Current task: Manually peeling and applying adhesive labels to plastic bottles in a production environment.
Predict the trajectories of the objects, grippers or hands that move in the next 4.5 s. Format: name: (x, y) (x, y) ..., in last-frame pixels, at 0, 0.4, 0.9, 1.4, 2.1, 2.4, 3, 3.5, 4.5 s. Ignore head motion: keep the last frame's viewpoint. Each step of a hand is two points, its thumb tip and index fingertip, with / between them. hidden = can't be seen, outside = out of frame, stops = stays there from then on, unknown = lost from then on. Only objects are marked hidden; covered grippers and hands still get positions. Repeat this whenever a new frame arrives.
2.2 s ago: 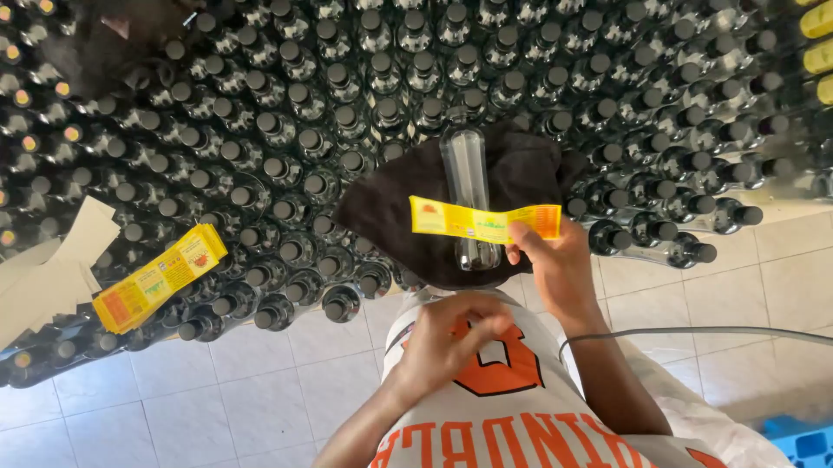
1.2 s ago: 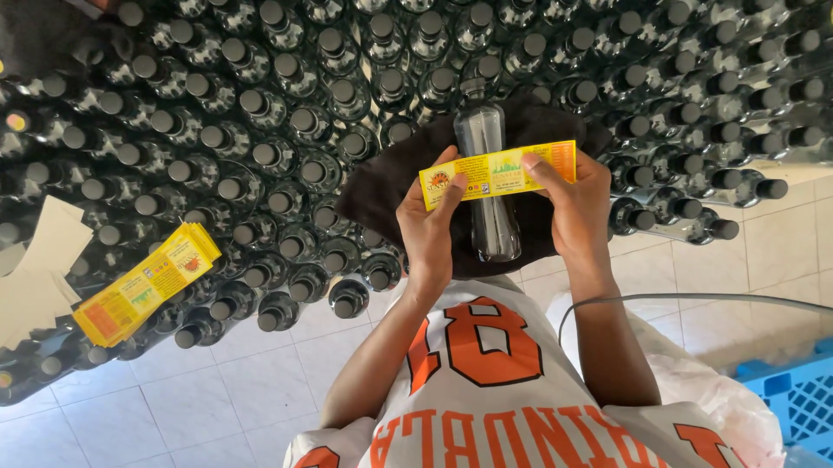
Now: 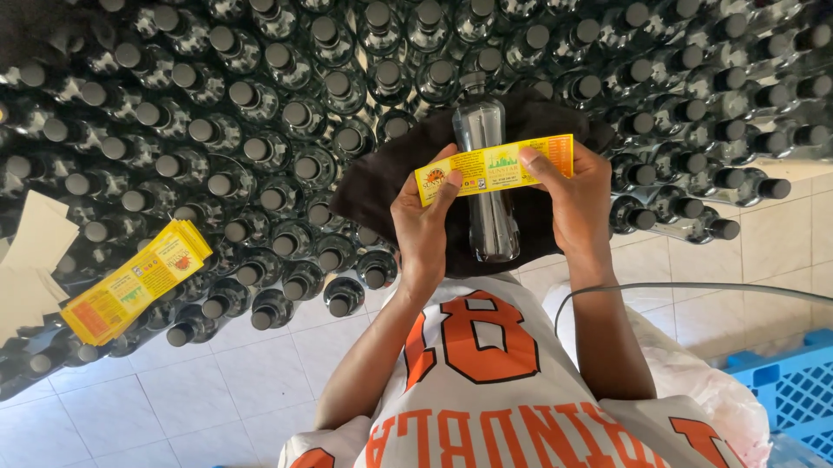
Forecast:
clear plastic bottle with black cap: (485, 174) (485, 174) (485, 174) (512, 160) (561, 165) (522, 196) (496, 215) (495, 217) (513, 237)
yellow adhesive label: (495, 168) (495, 166) (494, 165) (517, 176) (561, 216) (537, 256) (532, 269) (524, 233) (539, 267)
left hand: (458, 174)/(451, 162) (458, 173)/(450, 163) (463, 168)/(456, 165) (487, 167)/(471, 179) (512, 255)/(498, 230) (507, 255)/(510, 197) (507, 267)/(505, 215) (539, 223)/(501, 175) (566, 240)/(519, 170)
right hand: (513, 153)/(526, 144) (513, 153)/(526, 145) (507, 151)/(520, 147) (533, 207)/(549, 147) (490, 255)/(512, 204) (481, 252)/(533, 192) (473, 284)/(506, 211) (501, 300)/(505, 236) (513, 289)/(543, 226)

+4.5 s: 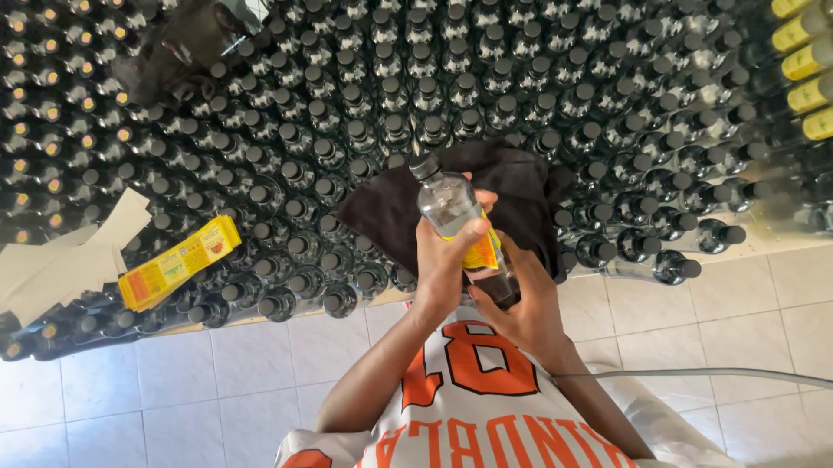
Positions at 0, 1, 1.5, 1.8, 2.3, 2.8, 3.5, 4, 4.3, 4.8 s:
clear plastic bottle with black cap: (463, 231) (498, 228) (647, 315) (797, 309) (832, 174) (828, 156) (819, 162) stops
yellow adhesive label: (478, 250) (508, 237) (616, 308) (759, 298) (826, 177) (822, 157) (817, 162) stops
clear plastic bottle with black cap: (739, 194) (739, 194) (739, 194) (739, 194) (739, 194) (739, 194) (737, 197) (652, 202) (568, 207) (455, 213)
black cloth: (456, 212) (456, 212) (456, 212) (456, 212) (456, 212) (456, 212) (456, 212) (456, 212) (446, 226) (436, 228)
left hand: (493, 223)/(470, 182) (580, 260)/(541, 202) (659, 332)/(672, 281) (728, 367)/(801, 256) (596, 264)/(561, 203) (603, 250)/(575, 204) (589, 257)/(573, 218) (386, 232)/(360, 210) (367, 218)/(339, 205) (370, 210)/(355, 221)
right hand: (473, 289)/(497, 236) (522, 269)/(560, 241) (732, 322)/(751, 282) outside outside outside (714, 213)/(739, 182) unknown

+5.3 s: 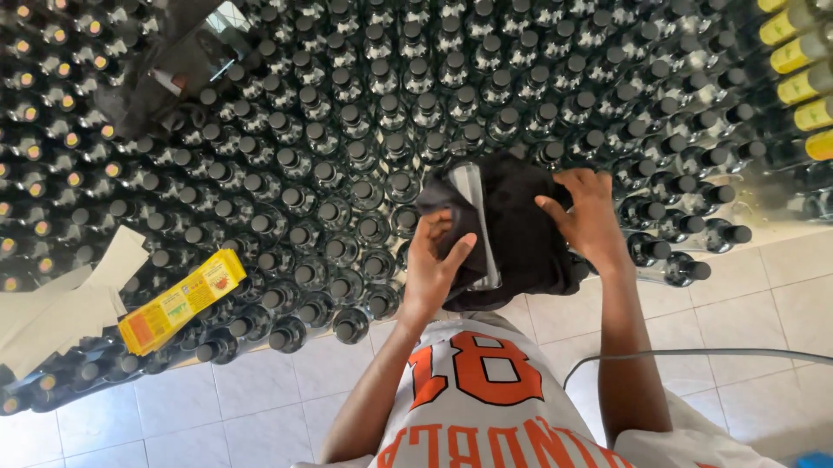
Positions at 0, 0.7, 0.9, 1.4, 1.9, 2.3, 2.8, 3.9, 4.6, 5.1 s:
yellow adhesive label: hidden hidden hidden hidden hidden (174, 307) (175, 305) (547, 244) (572, 263) (505, 256)
white label backing paper: hidden hidden hidden hidden hidden hidden hidden (547, 245) (568, 264) (504, 252)
black cloth: (501, 231) (470, 232) (473, 230) (470, 233) (471, 235) (469, 239) (470, 230) stops
left hand: (467, 237)/(449, 215) (458, 240)/(436, 218) (471, 245)/(447, 217) (434, 236)/(428, 217) (330, 249)/(327, 229) (240, 290)/(209, 274) (218, 295)/(216, 287) (490, 260)/(482, 252) (541, 257)/(540, 243) (482, 230)/(456, 200)
right hand: (539, 197)/(555, 178) (478, 237)/(467, 213) (486, 210)/(481, 182) (498, 213)/(491, 189) (612, 197)/(607, 186) (539, 226)/(540, 213) (572, 212)/(569, 204) (490, 266)/(507, 229) (558, 250)/(562, 236) (574, 298)/(571, 286)

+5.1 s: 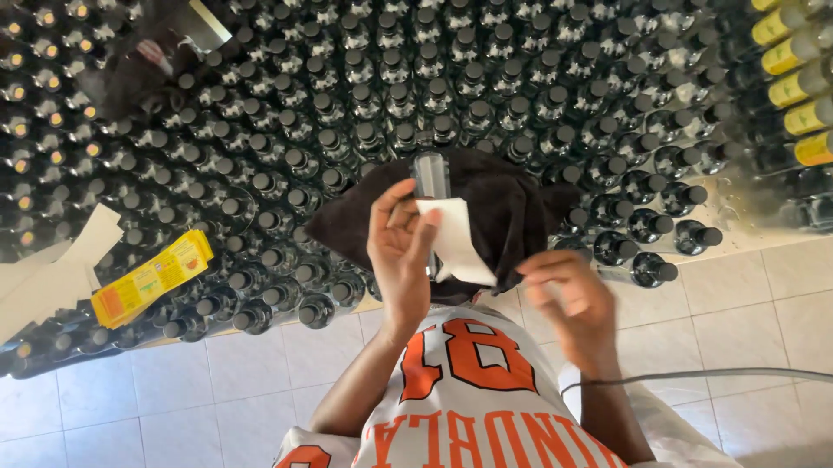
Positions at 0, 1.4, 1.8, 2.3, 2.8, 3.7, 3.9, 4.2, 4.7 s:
yellow adhesive label: (456, 242) (467, 214) (564, 194) (568, 217) (426, 255) (445, 258) (447, 240) (437, 207) (439, 196)
white label backing paper: (452, 237) (356, 223) (26, 260) outside outside hidden hidden hidden hidden
left hand: (434, 215)/(412, 185) (308, 214)/(344, 202) outside outside (440, 289)/(427, 238) (407, 258)/(408, 250) (410, 241)/(411, 239) (406, 203)/(405, 201) (410, 194)/(409, 194)
right hand: (524, 287)/(523, 275) (516, 225)/(523, 233) (632, 220)/(612, 228) (635, 222)/(616, 247) (438, 267)/(440, 250) (463, 261)/(471, 259) (468, 234)/(476, 238) (457, 203)/(463, 198) (458, 190)/(466, 190)

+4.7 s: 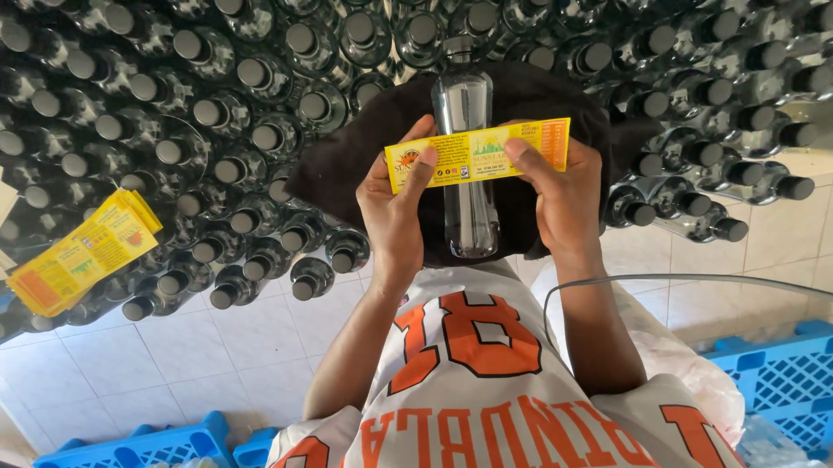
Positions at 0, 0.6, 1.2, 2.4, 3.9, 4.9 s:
clear plastic bottle with black cap: (467, 156) (467, 156) (467, 156) (467, 156) (517, 172) (496, 186)
yellow adhesive label: (478, 153) (476, 153) (475, 152) (471, 149) (523, 252) (531, 229)
left hand: (436, 151)/(431, 144) (434, 148)/(430, 141) (434, 148)/(428, 142) (434, 144)/(432, 154) (493, 254)/(517, 186) (551, 264)/(509, 158)
right hand: (503, 140)/(510, 135) (504, 141)/(510, 139) (503, 142)/(510, 140) (487, 140)/(498, 142) (479, 248)/(536, 178) (502, 274)/(497, 264)

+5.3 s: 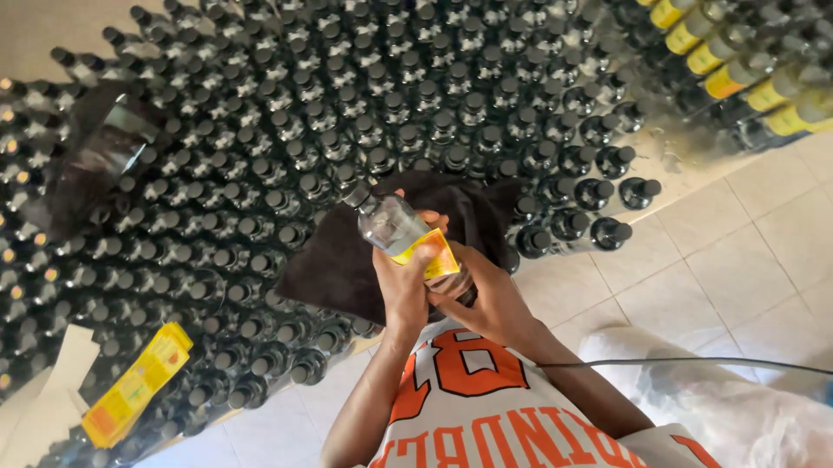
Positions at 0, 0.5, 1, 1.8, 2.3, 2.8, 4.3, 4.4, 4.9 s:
clear plastic bottle with black cap: (410, 243) (447, 227) (444, 229) (464, 222) (562, 214) (765, 242) (780, 80) (780, 80) hidden
yellow adhesive label: (429, 254) (462, 239) (462, 235) (476, 228) (547, 241) (709, 242) (769, 87) (769, 87) hidden
clear plastic bottle with black cap: (638, 192) (638, 192) (638, 192) (638, 192) (638, 192) (638, 192) (638, 192) (664, 92) (727, 92)
left hand: (442, 243)/(410, 211) (488, 225)/(453, 193) (476, 211)/(441, 175) (523, 231)/(478, 192) (574, 272)/(535, 208) (686, 281)/(696, 201) (517, 240)/(494, 214) (508, 243)/(487, 219) (426, 272)/(414, 251)
right hand: (427, 295)/(436, 249) (460, 275)/(488, 234) (466, 263)/(496, 232) (491, 250)/(518, 226) (600, 276)/(625, 198) (819, 231)/outside (627, 138)/(643, 97) (613, 135)/(631, 99) (683, 121)/(718, 101)

